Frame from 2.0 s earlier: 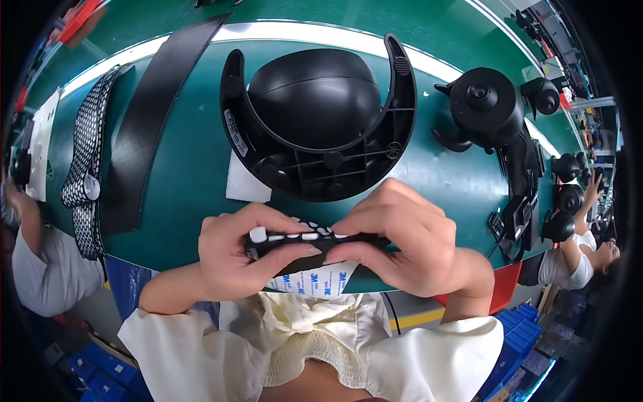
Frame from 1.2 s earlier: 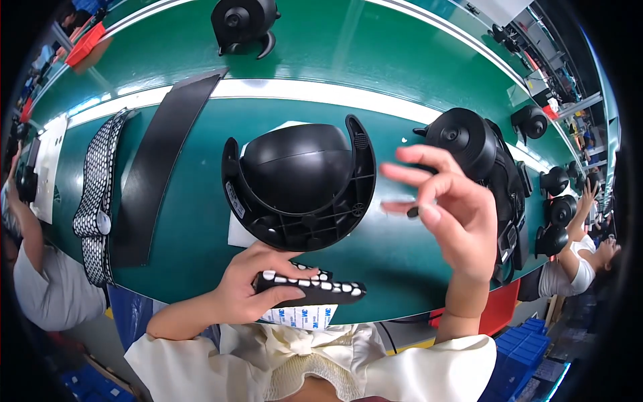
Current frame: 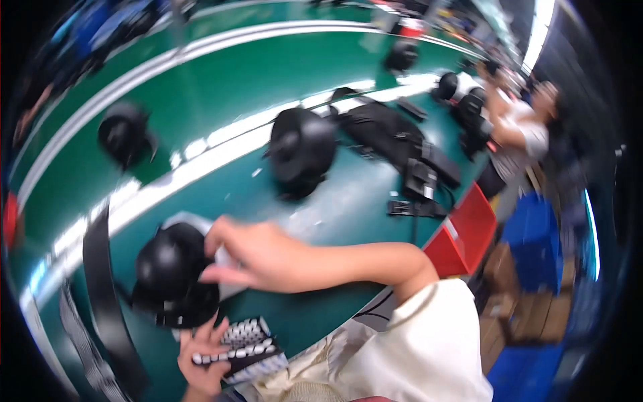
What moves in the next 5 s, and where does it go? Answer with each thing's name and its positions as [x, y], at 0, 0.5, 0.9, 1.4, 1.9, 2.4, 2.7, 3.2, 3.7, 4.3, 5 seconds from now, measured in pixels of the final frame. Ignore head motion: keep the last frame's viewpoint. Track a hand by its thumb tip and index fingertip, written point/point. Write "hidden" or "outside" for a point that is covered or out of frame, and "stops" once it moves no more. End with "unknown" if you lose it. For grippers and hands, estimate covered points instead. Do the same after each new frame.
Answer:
black sheet of adhesive rubber pads: [244, 359] [232, 358] [245, 348] [227, 343] [218, 344] [233, 342] [233, 349] [220, 349] [208, 347] [198, 358] [189, 351]
black round plastic housing with crescent base: [176, 276] [170, 281] [172, 287] [99, 160] [80, 175] stops
black round plastic housing with crescent base: [300, 151] [300, 151] [300, 151] [300, 151] [300, 151] [295, 151] [246, 182] [176, 278] [179, 271] [175, 268] [175, 268]
left hand: [230, 359]/[217, 343] [222, 361]/[210, 347] [243, 349]/[236, 339] [223, 339]/[216, 330] [212, 339]/[208, 330] [227, 340]/[221, 330] [227, 346]/[221, 333] [214, 350]/[207, 340] [196, 347]/[185, 332] [191, 351]/[179, 348] [186, 342]/[179, 343]
right hand: [212, 281]/[223, 258] [203, 283]/[205, 295] [219, 280]/[213, 280] [113, 188]/[115, 184] [125, 205]/[121, 179] [310, 137]/[313, 102] [277, 122]/[243, 135] [157, 195]/[156, 206] [212, 258]/[226, 251] [198, 350]/[190, 342] [203, 342]/[175, 340]

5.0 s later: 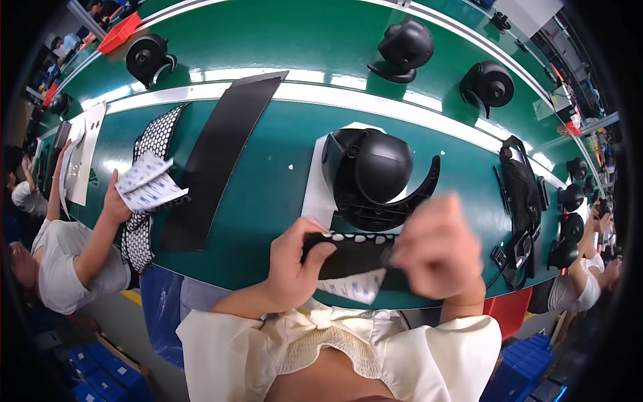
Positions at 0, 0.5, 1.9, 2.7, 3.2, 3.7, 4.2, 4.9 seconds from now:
black sheet of adhesive rubber pads: [352, 255] [359, 253] [360, 251] [357, 249] [361, 250] [365, 254] stops
black round plastic housing with crescent base: [374, 177] [362, 174] [358, 173] [362, 172] [371, 171] [379, 173] stops
small oblong black rubber pad: hidden [375, 112] [378, 108] [418, 153] [435, 175] hidden hidden hidden
left hand: [335, 243]/[323, 239] [364, 252]/[344, 239] [361, 252]/[343, 237] [355, 247]/[340, 233] [349, 249]/[339, 234] [346, 249]/[336, 237] [340, 243]/[334, 231] [342, 255]/[342, 241]
right hand: [394, 257]/[391, 242] [372, 151]/[383, 112] [366, 153]/[385, 106] [385, 171]/[394, 110] [444, 177]/[440, 172] [423, 192]/[440, 169] [433, 164]/[410, 162] [382, 251]/[390, 231]

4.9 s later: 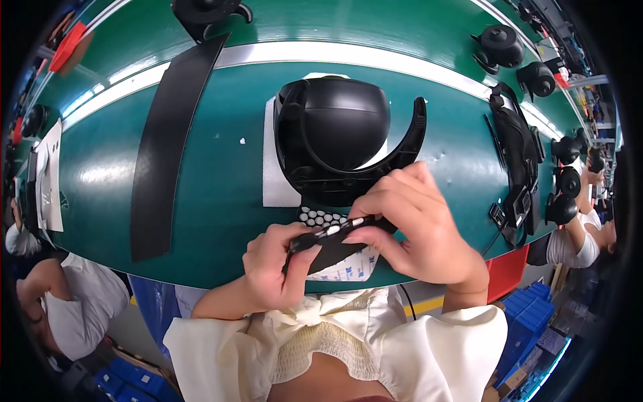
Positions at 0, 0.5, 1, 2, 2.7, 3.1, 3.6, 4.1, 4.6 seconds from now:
black sheet of adhesive rubber pads: [336, 245] [314, 266] [335, 261] [361, 262] [354, 273] [361, 280] stops
small round black rubber pad: hidden hidden hidden hidden [364, 156] [344, 165] [332, 194] [385, 189] hidden
left hand: [311, 245]/[308, 230] [287, 239]/[280, 234] [301, 244]/[287, 246] [350, 249]/[356, 224] [331, 269]/[330, 252] [336, 279]/[334, 264] [335, 282]/[335, 267] [335, 278]/[339, 258] [330, 280]/[338, 264]
right hand: [359, 239]/[365, 214] [323, 255]/[327, 241] [345, 253]/[362, 244] [372, 194]/[379, 160] [356, 183]/[372, 147] [342, 185]/[356, 155] [346, 202]/[337, 199] [388, 200]/[391, 176] [385, 183]/[390, 175]

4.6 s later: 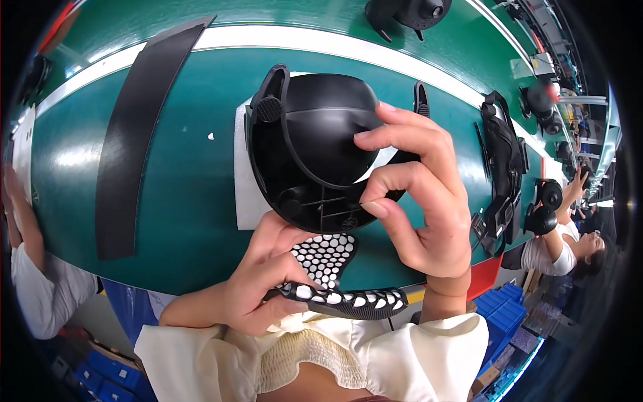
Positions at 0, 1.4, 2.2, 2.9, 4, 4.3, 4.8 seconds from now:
black sheet of adhesive rubber pads: [340, 300] [341, 291] [321, 277] [326, 271] [342, 296] stops
left hand: [307, 305]/[315, 285] [300, 289]/[305, 267] [308, 274]/[300, 261] [316, 271]/[298, 254] [324, 302]/[332, 281] [321, 302]/[331, 282] [321, 296]/[330, 277]
right hand: [373, 201]/[381, 195] [352, 234]/[357, 199] [339, 281]/[347, 265] [345, 269]/[348, 255] [363, 224]/[361, 219] [358, 232]/[356, 219] [366, 219]/[370, 206]

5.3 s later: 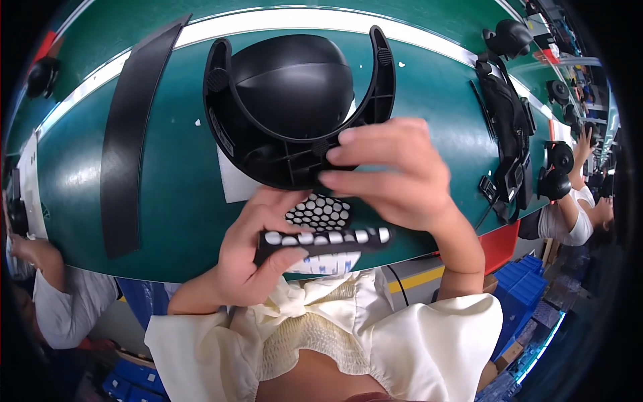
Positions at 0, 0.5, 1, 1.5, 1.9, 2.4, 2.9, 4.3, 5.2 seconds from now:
black sheet of adhesive rubber pads: [321, 242] [308, 235] [308, 235] [316, 230] [317, 230] [319, 235] [321, 232] [284, 218] [318, 200]
black round plastic housing with crescent base: [296, 108] [296, 110] [296, 110] [304, 104] [314, 104] [331, 105] [363, 93] [568, 224] outside
left hand: [299, 249]/[300, 232] [296, 241]/[274, 229] [290, 243]/[272, 229] [296, 240]/[290, 222] [299, 243]/[293, 223] [301, 247]/[293, 225] [302, 245]/[293, 219] [260, 215]/[247, 177] [302, 193]/[293, 177]
right hand: [353, 183]/[346, 180] [346, 236]/[349, 218] [378, 226]/[383, 218] [384, 143]/[380, 133] [382, 148]/[379, 137] [383, 158]/[388, 137] [404, 130]/[388, 111] [329, 97]/[310, 88] outside

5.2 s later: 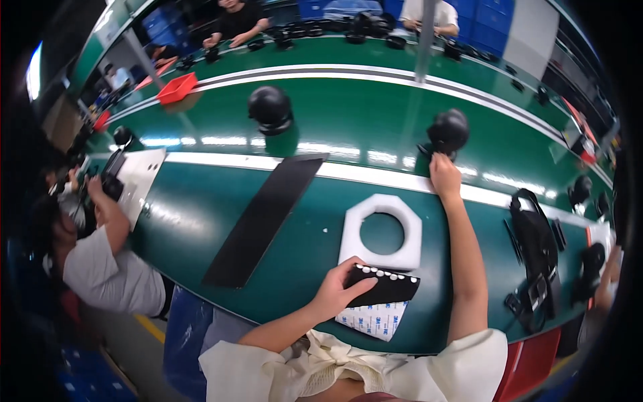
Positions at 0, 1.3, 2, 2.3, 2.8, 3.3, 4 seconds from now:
black sheet of adhesive rubber pads: [381, 288] [367, 287] [373, 288] [374, 288] [372, 295] [361, 288] [356, 266]
black round plastic housing with crescent base: [446, 135] [453, 157] stops
black round plastic housing with crescent base: [270, 110] [270, 110] [270, 110] [280, 121] [328, 117] [369, 193] [375, 214]
white foam ring fixture: [381, 233] [368, 239] stops
left hand: [372, 282]/[369, 273] [369, 282]/[356, 267] [378, 281]/[362, 266] [381, 283]/[365, 268] [377, 295]/[364, 281] [343, 289]/[340, 280] [344, 260]/[336, 254]
right hand: [434, 159]/[436, 160] [377, 197]/[380, 199] [366, 131]/[368, 114] [337, 124]/[307, 84] [360, 128]/[383, 87] [402, 222]/[399, 180] [381, 247]/[382, 184]

